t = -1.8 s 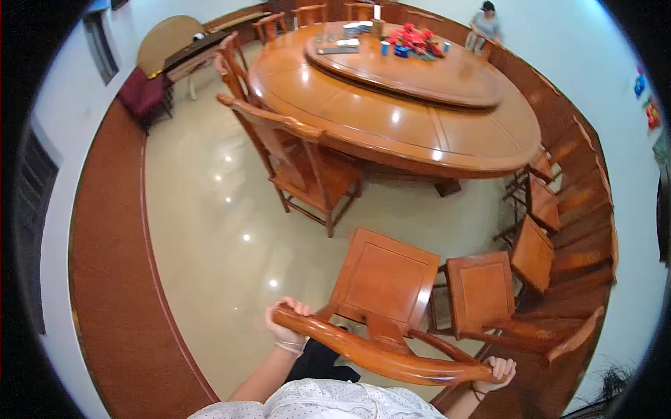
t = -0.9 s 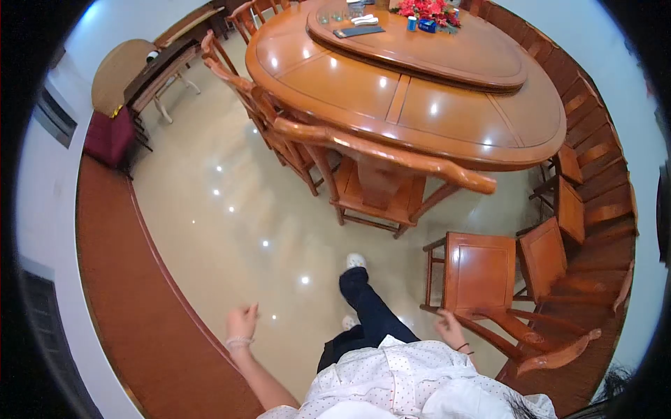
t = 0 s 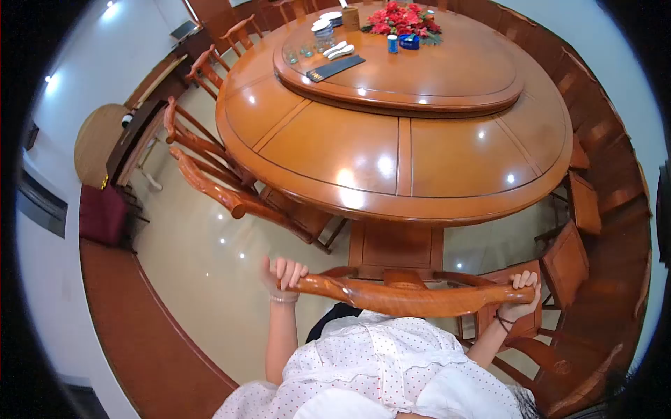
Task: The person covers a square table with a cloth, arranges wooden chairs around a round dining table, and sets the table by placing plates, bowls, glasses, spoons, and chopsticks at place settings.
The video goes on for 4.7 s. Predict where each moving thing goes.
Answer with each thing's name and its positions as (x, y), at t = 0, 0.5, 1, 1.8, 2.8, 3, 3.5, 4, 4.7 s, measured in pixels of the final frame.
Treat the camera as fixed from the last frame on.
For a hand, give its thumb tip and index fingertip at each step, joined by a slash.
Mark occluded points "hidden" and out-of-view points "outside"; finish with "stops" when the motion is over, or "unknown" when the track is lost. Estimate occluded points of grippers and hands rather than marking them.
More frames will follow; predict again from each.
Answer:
wooden chair: (396, 262) (392, 281) (378, 339) (374, 359) (363, 359) (381, 337) (364, 331) stops
wooden chair: (281, 212) (281, 212) (281, 212) (281, 212) (281, 212) (281, 212) (281, 212) (281, 212) (273, 198)
left hand: (263, 255)/(275, 280) (263, 320)/(267, 342) (238, 393)/(242, 410) (246, 398)/(248, 413) (248, 397)/(249, 411) (250, 399)/(254, 412) (174, 311)/(174, 301) (157, 225)/(161, 211) (165, 144)/(165, 154)
right hand: (539, 283)/(529, 288) (525, 355)/(514, 360) outside outside outside outside (259, 382)/(261, 385) (219, 219)/(232, 215) (221, 204)/(220, 205)

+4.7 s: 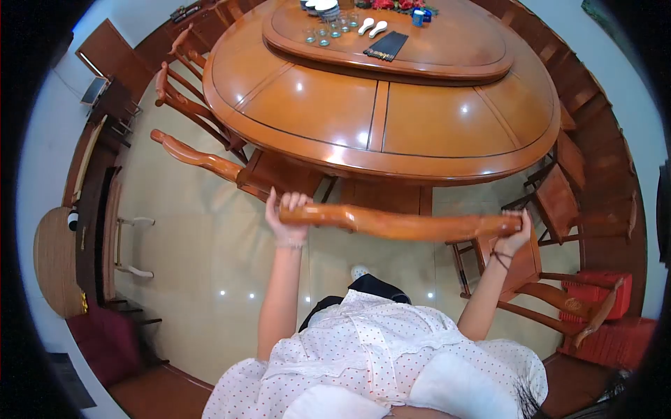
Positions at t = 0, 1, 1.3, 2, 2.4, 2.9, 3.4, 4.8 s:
wooden chair: (386, 207) (376, 289) (378, 306) (383, 311) (380, 308) (377, 301) stops
wooden chair: (267, 175) (267, 175) (267, 175) (267, 175) (267, 175) (267, 175) (267, 175) (241, 214)
left hand: (270, 192)/(282, 212) (256, 389)/(264, 398) (263, 406)/(269, 413) (264, 397)/(271, 406) (270, 391)/(277, 401) (190, 341)/(188, 336) (148, 177)/(152, 170) (121, 196)/(121, 206)
right hand: (527, 214)/(518, 217) (492, 398)/(486, 399) (487, 418)/(481, 418) (497, 409)/(488, 410) (491, 412)/(495, 406) (266, 417)/(276, 407) (217, 231)/(233, 218) (193, 306)/(190, 308)

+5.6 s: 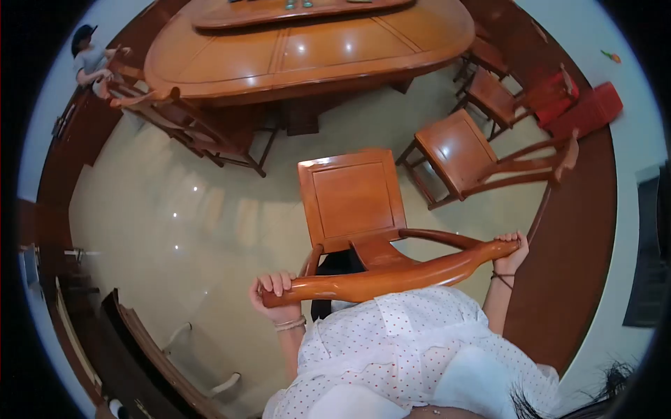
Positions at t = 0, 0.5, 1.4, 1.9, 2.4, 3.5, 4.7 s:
wooden chair: (356, 215) (357, 212) (369, 206) stops
wooden chair: (220, 131) (220, 131) (220, 131) (220, 131) (220, 131) (192, 163) (193, 195)
left hand: (253, 280)/(267, 293) (248, 270)/(266, 284) (258, 272)/(262, 278) (142, 243)/(141, 241) (109, 119)/(103, 125) (90, 166)/(92, 166) (89, 185)/(93, 187)
right hand: (519, 232)/(515, 241) (520, 225)/(513, 230) (365, 310)/(363, 316) (240, 268)/(250, 266) (190, 136)/(196, 131) (136, 198)/(132, 210) (144, 231)/(137, 245)

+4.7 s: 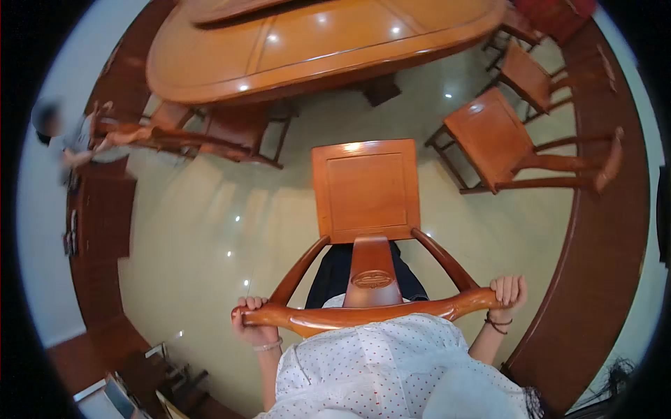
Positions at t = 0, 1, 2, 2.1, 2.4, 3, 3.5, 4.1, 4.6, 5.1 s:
wooden chair: (225, 134) (225, 134) (225, 134) (213, 136) (218, 139) (206, 169) (203, 196) (201, 202) (219, 199) (219, 199)
left hand: (236, 312)/(243, 308) (186, 313)/(187, 313) (107, 152)/(107, 154) (106, 141)/(107, 145) (107, 141)/(111, 139) (101, 200)/(103, 202) (100, 213)/(102, 216) (99, 214)/(101, 216) (120, 231)/(127, 227) (174, 270)/(174, 267)
right hand: (523, 275)/(514, 300) (289, 316)/(294, 304) (156, 143)/(160, 137) (153, 127)/(152, 128) (148, 137)/(144, 144) (146, 241)/(144, 245) (145, 271)/(143, 273) (142, 272)/(139, 275) (195, 346)/(193, 341) (233, 360)/(231, 358)

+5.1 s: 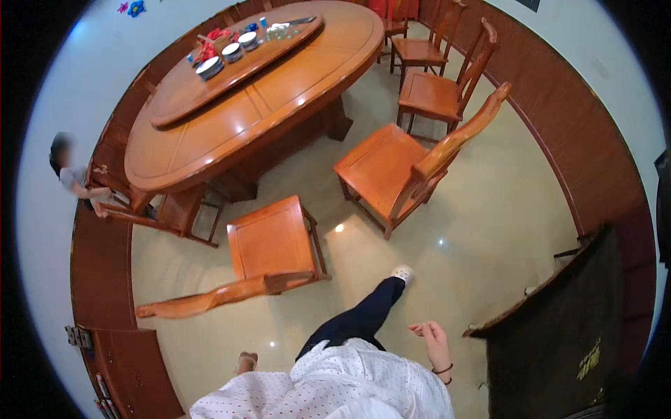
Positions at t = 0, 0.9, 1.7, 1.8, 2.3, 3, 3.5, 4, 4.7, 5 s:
left hand: (255, 352)/(252, 353) (421, 230)/(416, 237) (500, 96)/(496, 100) (510, 75)/(507, 78) (503, 103)/(503, 109) (463, 37)/(462, 40) (466, 36)/(468, 39) (436, 14)/(437, 18) outside outside
right hand: (422, 325)/(417, 329) (553, 180)/(550, 183) (559, 111)/(558, 113) (556, 108)/(555, 109) (527, 60)/(527, 62) (492, 28)/(491, 30) (460, 2)/(460, 4) outside outside outside

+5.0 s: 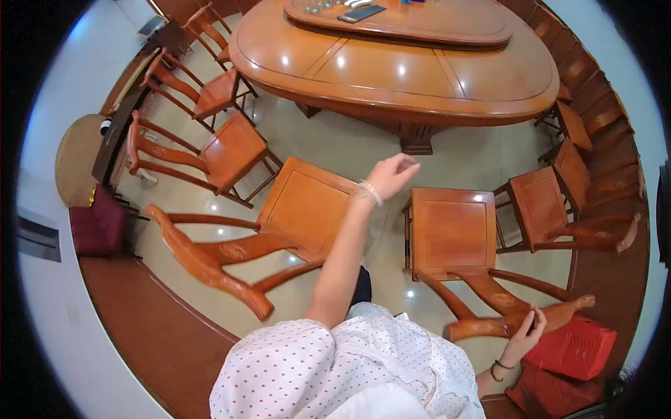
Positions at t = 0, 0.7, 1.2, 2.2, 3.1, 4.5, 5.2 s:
round wooden lazy Susan: (398, 16) (398, 16) (398, 16) (387, 22) (382, 29) (366, 20) hidden
left hand: (417, 175)/(409, 170) (357, 183)/(350, 183) (349, 154)/(341, 159) (251, 67)/(249, 65) (245, 48)/(245, 47) (251, 10)/(252, 8) outside
right hand: (533, 316)/(537, 308) (508, 264)/(509, 265) (472, 174)/(476, 172) (357, 32)/(375, 25) (376, 34)/(381, 31) (283, 1)/outside unknown

